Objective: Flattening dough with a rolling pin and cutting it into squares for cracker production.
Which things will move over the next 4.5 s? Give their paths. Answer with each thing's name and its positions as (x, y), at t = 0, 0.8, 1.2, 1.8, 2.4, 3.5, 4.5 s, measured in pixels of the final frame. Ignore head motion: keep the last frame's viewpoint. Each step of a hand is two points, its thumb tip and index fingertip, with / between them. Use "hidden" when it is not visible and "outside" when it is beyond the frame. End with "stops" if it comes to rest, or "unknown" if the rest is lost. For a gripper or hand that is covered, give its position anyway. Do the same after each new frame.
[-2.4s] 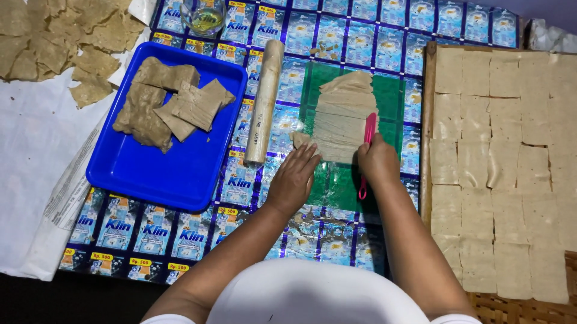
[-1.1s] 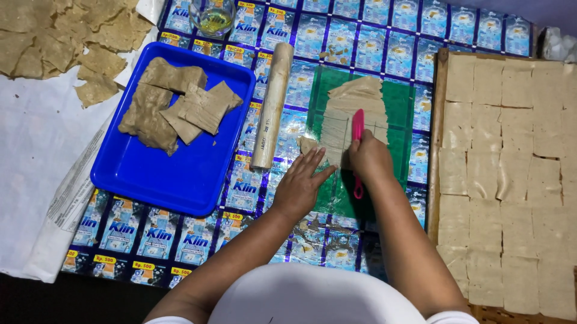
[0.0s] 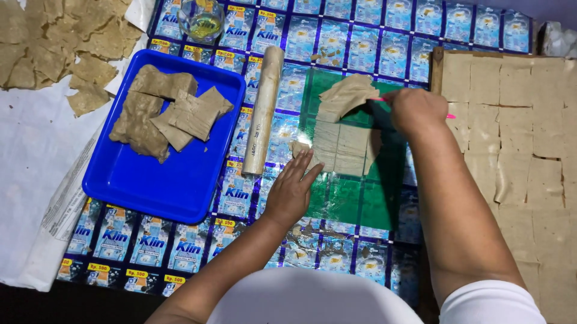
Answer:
pink plastic spatula: (386, 100) (408, 171) (354, 202) (385, 140) (368, 165) (432, 188) (441, 194)
cut dough square: (352, 149) (352, 149) (352, 149) (352, 149) (332, 157) (431, 221) outside
thin dough trimming: (372, 150) (374, 165) (333, 188) stops
left hand: (307, 181)/(323, 164) (305, 178)/(318, 161) (343, 203)/(349, 178) (321, 158)/(329, 148) (308, 140)/(325, 146) (424, 208)/(431, 206) outside
right hand: (401, 105)/(385, 103) (415, 173)/(410, 175) (359, 207)/(356, 207) (386, 143)/(387, 148) (376, 188)/(377, 164) (459, 243)/(458, 228) outside

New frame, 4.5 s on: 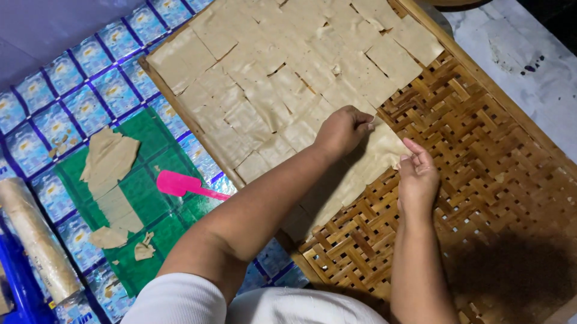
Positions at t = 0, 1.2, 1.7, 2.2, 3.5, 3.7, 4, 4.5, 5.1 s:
pink plastic spatula: (191, 186) (191, 186) (180, 192) (129, 242) (143, 160) (108, 163) (82, 170) (125, 138) (86, 181)
flattened dough sheet: (109, 160) (109, 160) (109, 160) (109, 160) (93, 161) (85, 160) (66, 164) (61, 162) (47, 181)
cut dough square: (383, 147) (400, 126) (400, 126) (400, 126) hidden hidden hidden hidden hidden
thin dough trimming: (144, 248) (144, 248) (144, 248) (136, 228) hidden hidden hidden hidden hidden
small dough scrap: (108, 238) (108, 238) (108, 238) (108, 238) (99, 179) hidden hidden hidden hidden
rectangular dough strip: (119, 210) (119, 210) (119, 210) (119, 210) (125, 178) hidden hidden hidden hidden
left hand: (370, 129)/(372, 126) (294, 176)/(296, 161) (151, 252)/(107, 245) (129, 252)/(100, 240) (82, 184)/(41, 177) (93, 186)/(68, 179) (88, 185)/(61, 171) (131, 172)/(106, 158) (112, 215)/(116, 205)
right hand: (403, 162)/(406, 141) (355, 181)/(349, 167) (216, 200)/(200, 185) (165, 231)/(160, 227) (182, 173)/(180, 161) (156, 178)/(150, 161) (152, 181)/(132, 163) (167, 137)/(163, 136) (154, 163)/(143, 167)

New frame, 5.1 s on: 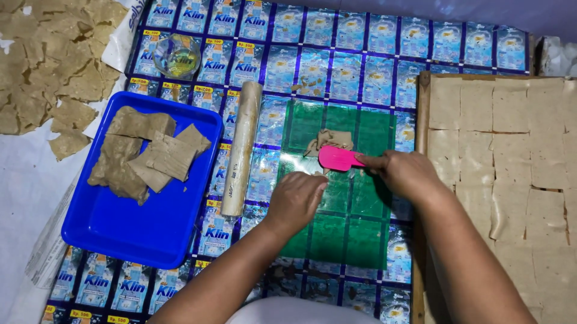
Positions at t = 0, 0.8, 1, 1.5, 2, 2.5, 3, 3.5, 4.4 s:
pink plastic spatula: (349, 160) (316, 223) stops
pipe rolling pin: (242, 148) (266, 151) (265, 149) (290, 136) (340, 138) (331, 149) (333, 141) (337, 138) (334, 160)
flattened dough sheet: (331, 141) (324, 139) (328, 159) (336, 143) (333, 151) stops
left hand: (325, 188)/(327, 180) (267, 179)/(245, 148) (266, 181)/(244, 148) (279, 171)/(272, 136) (332, 123)/(318, 123) (311, 135)/(306, 112) (313, 124)/(307, 102) (317, 110)/(312, 92) (316, 143)/(312, 124)
right hand: (377, 170)/(360, 163) (334, 133)/(334, 123) (329, 170)/(332, 161) (353, 155)/(351, 150) (374, 125)/(382, 140) (366, 143)/(374, 120) (361, 131)/(380, 109) (368, 118)/(379, 97) (365, 145)/(374, 130)

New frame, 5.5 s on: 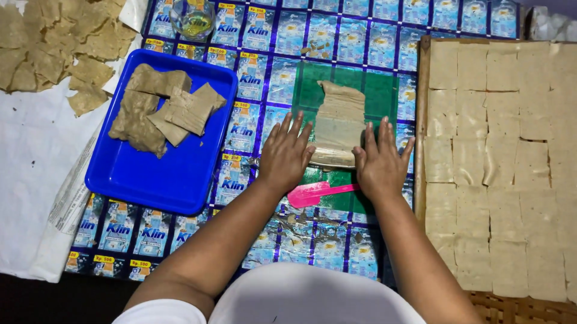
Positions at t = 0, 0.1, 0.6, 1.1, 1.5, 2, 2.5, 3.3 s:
pipe rolling pin: (333, 157) (334, 153) (332, 159) (335, 151) (332, 165) (341, 109) (339, 115) (335, 148)
left hand: (314, 146)/(310, 124) (315, 138)/(313, 120) (310, 153)/(308, 129) (314, 139)/(310, 117) (306, 173)/(303, 144) (316, 60)/(305, 35) (309, 92)/(302, 60) (315, 142)/(304, 115)
right hand: (357, 146)/(369, 124) (361, 139)/(370, 117) (358, 154)/(378, 128) (359, 142)/(380, 117) (364, 178)/(375, 153) (379, 64)/(393, 45) (368, 94)/(381, 72) (359, 148)/(382, 121)

